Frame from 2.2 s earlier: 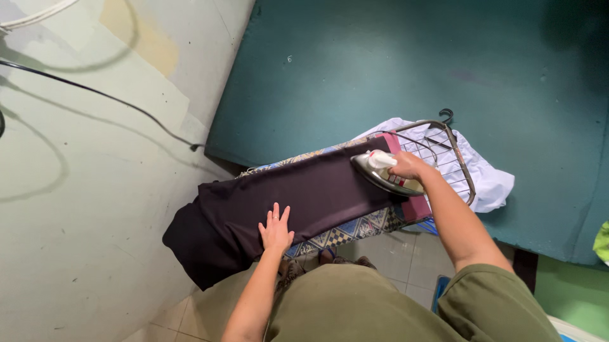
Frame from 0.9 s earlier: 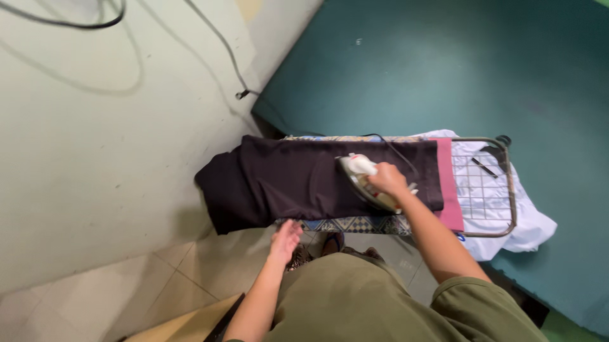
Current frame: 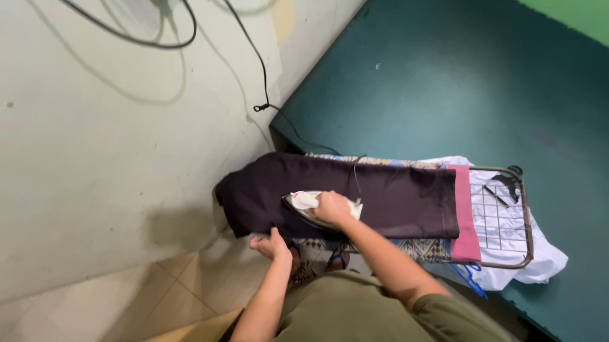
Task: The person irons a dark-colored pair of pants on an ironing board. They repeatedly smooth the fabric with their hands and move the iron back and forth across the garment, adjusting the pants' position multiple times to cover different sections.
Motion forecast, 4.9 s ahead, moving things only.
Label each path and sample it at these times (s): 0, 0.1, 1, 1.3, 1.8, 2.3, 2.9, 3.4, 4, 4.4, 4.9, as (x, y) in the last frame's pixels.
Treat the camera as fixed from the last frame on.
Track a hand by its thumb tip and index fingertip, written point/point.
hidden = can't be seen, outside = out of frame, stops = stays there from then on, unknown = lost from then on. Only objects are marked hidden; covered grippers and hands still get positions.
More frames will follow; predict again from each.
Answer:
white clothes iron: (320, 208) (320, 204) (334, 186) (314, 180) (394, 199) (378, 194) (344, 189) (384, 209) (390, 199) (390, 206) (405, 200)
left hand: (273, 229)/(259, 236) (276, 226)/(270, 224) (286, 213)/(284, 185) (283, 204)/(277, 178) (322, 216)/(321, 183) (320, 217)/(318, 184) (301, 191)/(302, 177) (330, 206)/(336, 188) (326, 195)/(331, 182) (373, 198)/(376, 193) (412, 203)/(404, 196)
right hand: (315, 207)/(315, 201) (316, 204)/(315, 199) (329, 184)/(330, 180) (310, 181)/(310, 178) (393, 198)/(393, 194) (376, 196)/(374, 192) (343, 190)/(339, 186) (382, 205)/(387, 206) (403, 181)/(396, 189) (404, 192)/(390, 199) (447, 222)/(458, 222)

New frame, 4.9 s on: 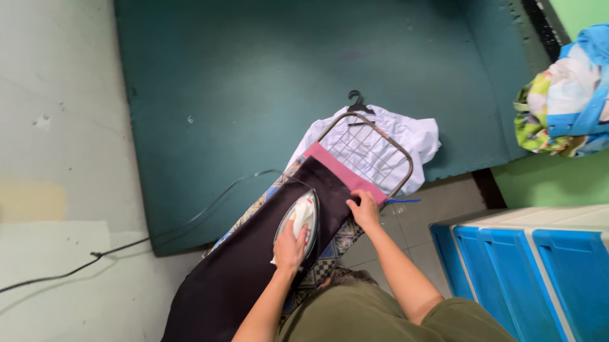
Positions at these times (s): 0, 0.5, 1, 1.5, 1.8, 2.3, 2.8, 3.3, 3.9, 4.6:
white clothes iron: (299, 226) (311, 220) (315, 218) (308, 232) (299, 242) (318, 224) (307, 216) (345, 246) (345, 247) (323, 251)
left hand: (305, 225)/(296, 222) (318, 218)/(309, 212) (323, 215)/(312, 213) (312, 226)/(307, 217) (300, 236)/(299, 229) (321, 217)/(319, 209) (262, 242)/(262, 229) (279, 268)/(274, 243) (273, 260)/(265, 235) (262, 257)/(256, 234)
right hand: (349, 199)/(356, 191) (356, 193)/(363, 191) (359, 195)/(366, 194) (363, 198)/(365, 191) (362, 215)/(366, 204) (340, 231)/(344, 232) (301, 209)/(303, 204) (343, 240)/(344, 242) (341, 238)/(342, 241) (317, 245)/(317, 249)

